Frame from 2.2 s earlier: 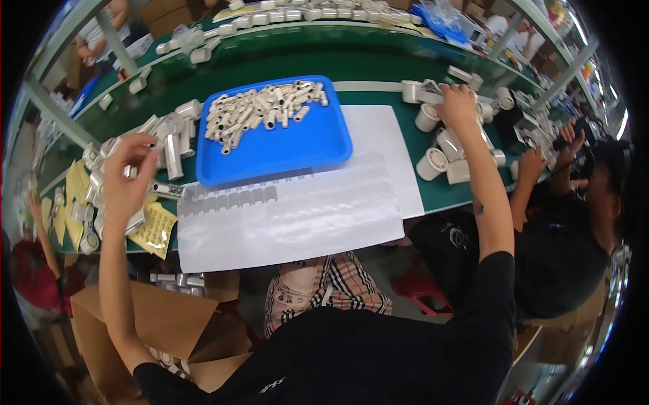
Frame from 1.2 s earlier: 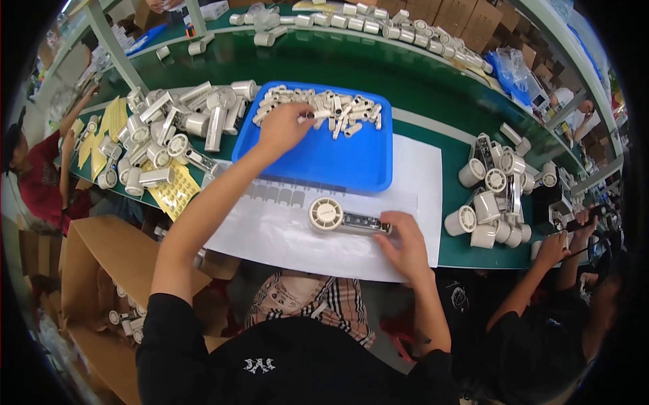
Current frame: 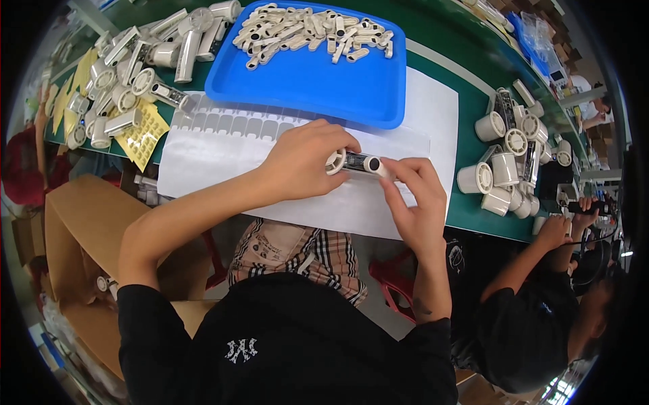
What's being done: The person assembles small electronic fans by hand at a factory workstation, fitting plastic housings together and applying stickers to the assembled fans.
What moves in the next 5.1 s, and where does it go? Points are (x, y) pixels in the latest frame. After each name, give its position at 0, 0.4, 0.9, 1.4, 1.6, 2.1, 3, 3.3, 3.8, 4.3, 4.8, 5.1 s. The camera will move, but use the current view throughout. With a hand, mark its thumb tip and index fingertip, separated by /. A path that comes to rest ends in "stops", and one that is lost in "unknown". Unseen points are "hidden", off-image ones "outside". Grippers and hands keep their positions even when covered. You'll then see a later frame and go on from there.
white handheld fan: (355, 163) (350, 161) (351, 153) (351, 160) (356, 184) (359, 170) (265, 106) (304, 132) (322, 147) (342, 174) (348, 177) (346, 178)
small white button cover: (379, 167) (362, 161) (361, 155) (359, 159) hidden hidden hidden hidden hidden hidden hidden hidden
left hand: (342, 173)/(353, 152) (345, 171)/(353, 150) (345, 164)/(355, 144) (343, 166)/(357, 151) (342, 181)/(345, 168) (342, 176)/(346, 156) (302, 130)/(293, 104) (329, 150)/(323, 132) (351, 165)/(342, 149) (360, 190)/(363, 164) (362, 196)/(359, 168) (362, 195)/(359, 168)
right hand: (386, 182)/(386, 161) (373, 172)/(369, 154) (373, 165)/(367, 150) (377, 168)/(372, 150) (358, 197)/(360, 161) (356, 185)/(362, 152) (347, 138)/(345, 129) (347, 147)/(343, 133) (346, 153)/(346, 142) (369, 187)/(393, 123) (356, 187)/(396, 97) (356, 186)/(394, 98)

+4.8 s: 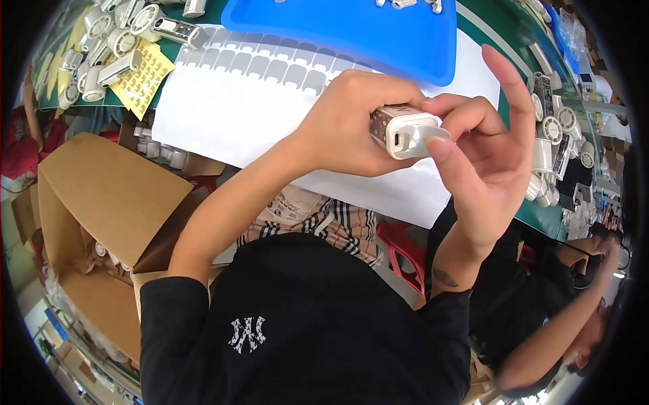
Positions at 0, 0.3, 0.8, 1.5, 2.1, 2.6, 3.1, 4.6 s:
gray sticker: (427, 140) (425, 141) (424, 138) (440, 138) (424, 138) stops
right hand: (432, 145)/(483, 53) (431, 144)/(481, 53) (429, 142)/(482, 58) (447, 140)/(484, 62) (428, 142)/(471, 60) unknown

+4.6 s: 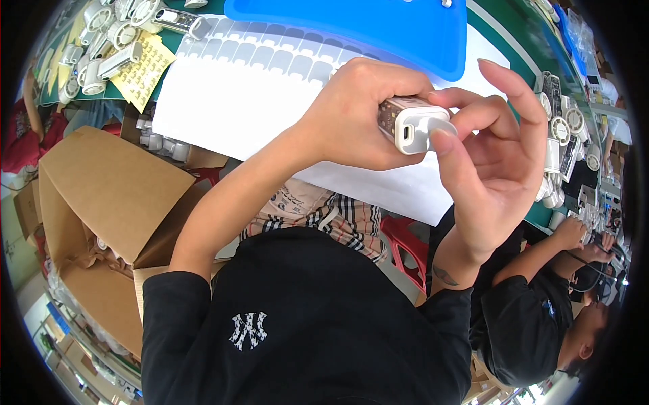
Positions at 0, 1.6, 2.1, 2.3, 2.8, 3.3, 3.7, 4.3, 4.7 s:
white handheld fan: (412, 125) (412, 125) (410, 124) (411, 124) (409, 123) (403, 122) hidden hidden (73, 30)
gray sticker: (432, 133) (437, 135) (431, 132) (431, 132) (426, 128) (417, 128) hidden hidden (76, 28)
left hand: (424, 149)/(425, 117) (421, 148)/(427, 113) (421, 150)/(423, 116) (421, 148)/(424, 116) (419, 148)/(422, 115) (408, 149)/(427, 126) unknown
right hand: (437, 134)/(485, 59) (440, 138)/(488, 59) (438, 135)/(482, 61) (437, 134)/(485, 59) (433, 132)/(479, 58) (443, 100)/(420, 79) (475, 129)/(471, 106) (505, 171)/(505, 155) (492, 207)/(496, 194)

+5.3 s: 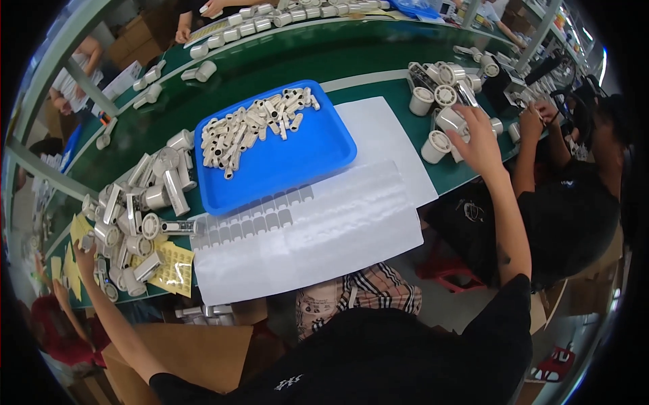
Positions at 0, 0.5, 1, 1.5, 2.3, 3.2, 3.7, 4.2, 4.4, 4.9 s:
white handheld fan: (88, 242) (90, 253) (93, 267) stops
white handheld fan: hidden (466, 93) (377, 139) (330, 191) (344, 195) (334, 190) (339, 196) (352, 218) (348, 213) (350, 204)
small white button cover: hidden hidden hidden (244, 132) (376, 177) (342, 185) (344, 191) hidden hidden hidden
left hand: (91, 244)/(77, 238) (78, 232)/(65, 222) (226, 159)/(220, 148) (238, 140)/(233, 134) (361, 195)/(361, 169) (334, 209)/(333, 181) (340, 208)/(341, 187) (348, 225)/(343, 207) (344, 224)/(339, 205) (348, 215)/(334, 197)
right hand: (452, 131)/(458, 108) (467, 103)/(475, 94) (415, 137)/(403, 128) (358, 181)/(356, 175) (409, 154)/(369, 161) (351, 191)/(344, 181) (355, 189)/(351, 188) (361, 227)/(344, 204) (358, 221)/(344, 195) (353, 219)/(341, 194)

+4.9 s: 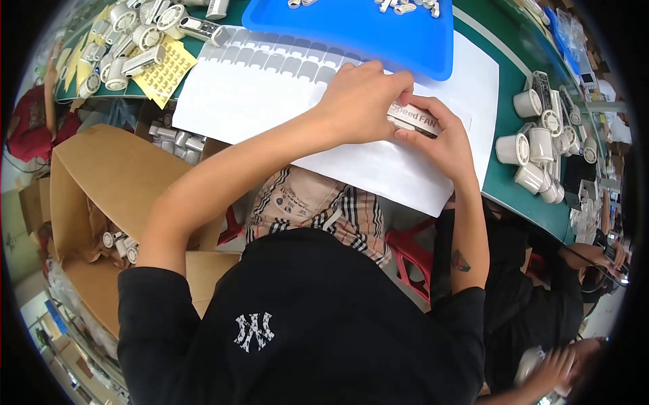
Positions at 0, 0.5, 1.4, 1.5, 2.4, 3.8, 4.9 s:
white handheld fan: (408, 117) (406, 126) outside outside (262, 3) (251, 10) (412, 128)
small white button cover: hidden hidden (403, 0) (408, 3) (410, 20) stops
left hand: (397, 126)/(398, 95) (397, 137)/(400, 101) outside outside outside outside (429, 146)/(426, 117)
right hand: (399, 134)/(405, 101) (398, 144)/(405, 105) (400, 41)/(397, 31) (408, 26)/(404, 14) (331, 83)/(329, 76) (327, 87)/(323, 75) (443, 138)/(470, 106)

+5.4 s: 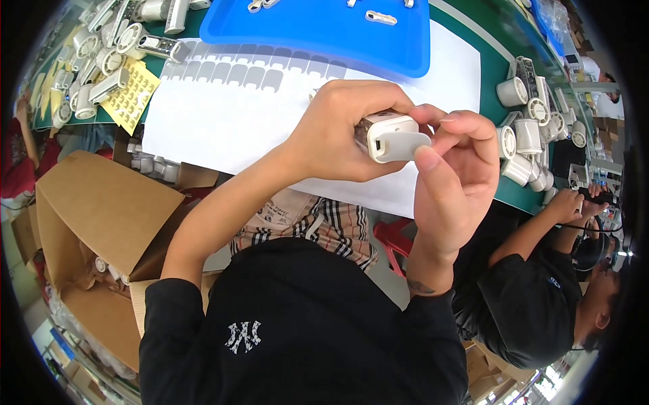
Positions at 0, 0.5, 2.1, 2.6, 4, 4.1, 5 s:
white handheld fan: (387, 137) (388, 136) (384, 129) (332, 56) (83, 35) (83, 35) hidden
gray sticker: (407, 146) (406, 146) (395, 132) (333, 50) hidden hidden hidden
left hand: (405, 156)/(409, 123) (406, 157)/(409, 122) (396, 155)/(406, 129) (352, 51)/(361, 49) (84, 38)/(87, 26) (82, 39)/(83, 27) (173, 71)/(166, 55)
right hand: (418, 159)/(450, 117) (417, 157)/(446, 113) (427, 135)/(446, 94) (406, 113)/(404, 89) (389, 115)/(394, 105) (395, 117)/(401, 109) (531, 89)/(539, 89)

